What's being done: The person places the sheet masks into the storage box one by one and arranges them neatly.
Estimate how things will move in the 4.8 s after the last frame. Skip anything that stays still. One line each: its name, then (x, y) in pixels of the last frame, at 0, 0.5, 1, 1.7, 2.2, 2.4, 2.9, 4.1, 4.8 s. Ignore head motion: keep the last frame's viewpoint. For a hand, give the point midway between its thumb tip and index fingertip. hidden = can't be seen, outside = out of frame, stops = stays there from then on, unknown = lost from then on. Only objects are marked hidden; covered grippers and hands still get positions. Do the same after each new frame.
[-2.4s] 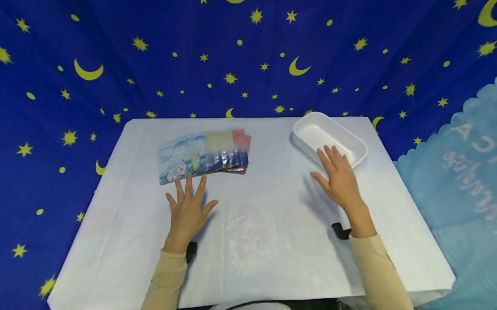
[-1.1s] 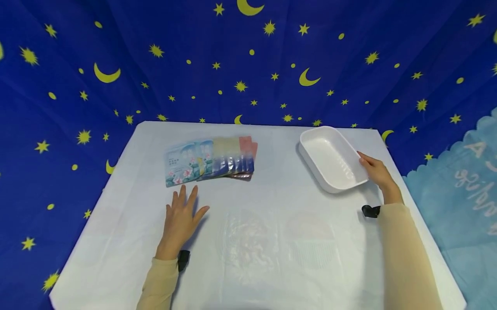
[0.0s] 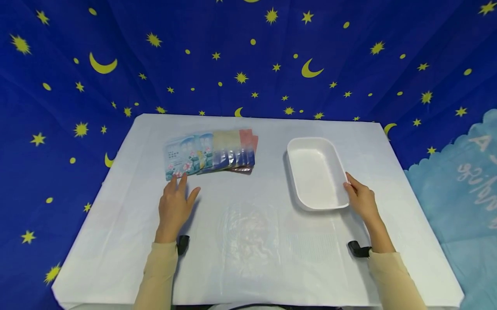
white plastic storage box: (318, 174) (308, 183) (299, 190) stops
blue mask packet with pink flowers: (180, 158) (180, 158) (180, 158) (182, 157) (181, 158) (180, 158) (178, 149) (279, 170) (289, 181)
left hand: (190, 182) (181, 176) (168, 171) (170, 166) (163, 170) (159, 172) (162, 159) (261, 175) (276, 183)
right hand: (347, 177) (336, 187) (327, 195) stops

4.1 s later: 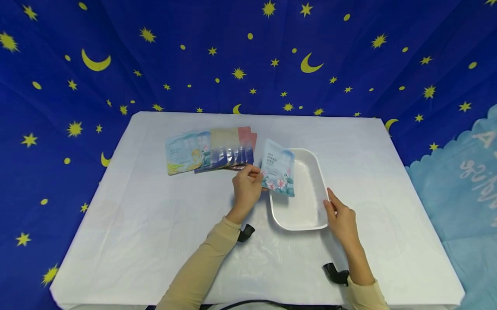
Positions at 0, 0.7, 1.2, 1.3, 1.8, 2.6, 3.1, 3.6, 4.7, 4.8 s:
blue mask packet with pink flowers: (278, 169) (288, 180) (294, 183) (295, 186) (295, 189) stops
left hand: (260, 174) (274, 182) (284, 189) (285, 192) (288, 190) (178, 148) (166, 157) (174, 167) (165, 170) (165, 171)

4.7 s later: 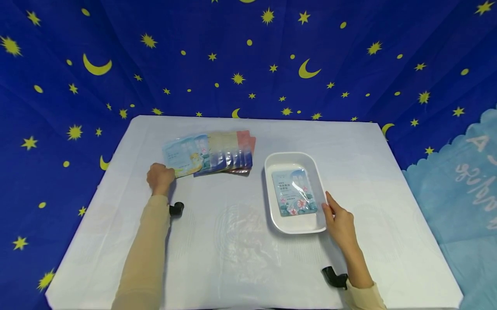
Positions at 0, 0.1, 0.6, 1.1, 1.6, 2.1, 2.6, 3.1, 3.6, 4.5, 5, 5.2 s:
blue and yellow mask packet: (182, 157) (182, 157) (185, 155) (194, 142) (223, 143) (250, 152) (276, 165) (286, 175) (288, 180) (293, 186) (296, 190) (295, 191)
left hand: (164, 173) (164, 174) (166, 167) (177, 155) (204, 155) (232, 162) (258, 173) (270, 180) (274, 182) (280, 192) (281, 189) (279, 184)

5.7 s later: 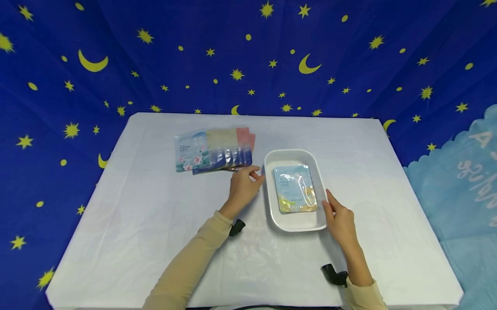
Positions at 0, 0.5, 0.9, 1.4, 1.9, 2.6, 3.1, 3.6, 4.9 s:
blue mask packet with pink flowers: (193, 152) (193, 152) (193, 152) (193, 152) (192, 151) (191, 151) (193, 150) (199, 143) (273, 165)
left hand: (261, 172) (219, 154) (184, 147) (171, 157) (178, 162) (173, 166) (176, 163) (183, 157) (254, 178)

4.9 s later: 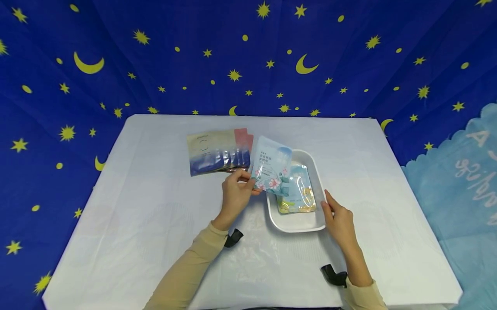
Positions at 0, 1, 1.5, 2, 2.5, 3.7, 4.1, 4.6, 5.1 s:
blue mask packet with pink flowers: (271, 166) (283, 179) (289, 181) stops
left hand: (252, 179) (270, 188) (273, 192) (272, 191) (273, 190) (205, 151) (190, 154) (193, 161) (194, 165)

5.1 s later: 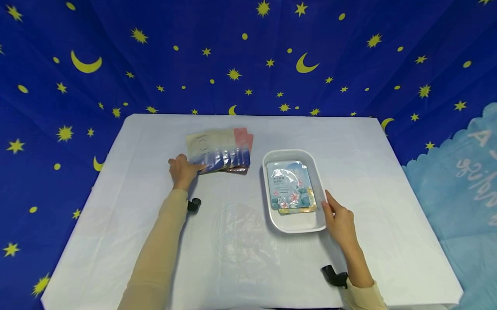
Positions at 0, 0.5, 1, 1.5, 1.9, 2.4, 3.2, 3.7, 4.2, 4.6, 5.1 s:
beige and navy mask packet: (205, 152) (205, 152) (205, 152) (206, 151) (208, 148) (216, 140) (255, 153) (278, 168) (285, 178) (287, 181) (291, 186)
left hand: (193, 165) (189, 166) (189, 167) (188, 165) (190, 162) (198, 157) (233, 170) (257, 181) (269, 187) (272, 188) (274, 189)

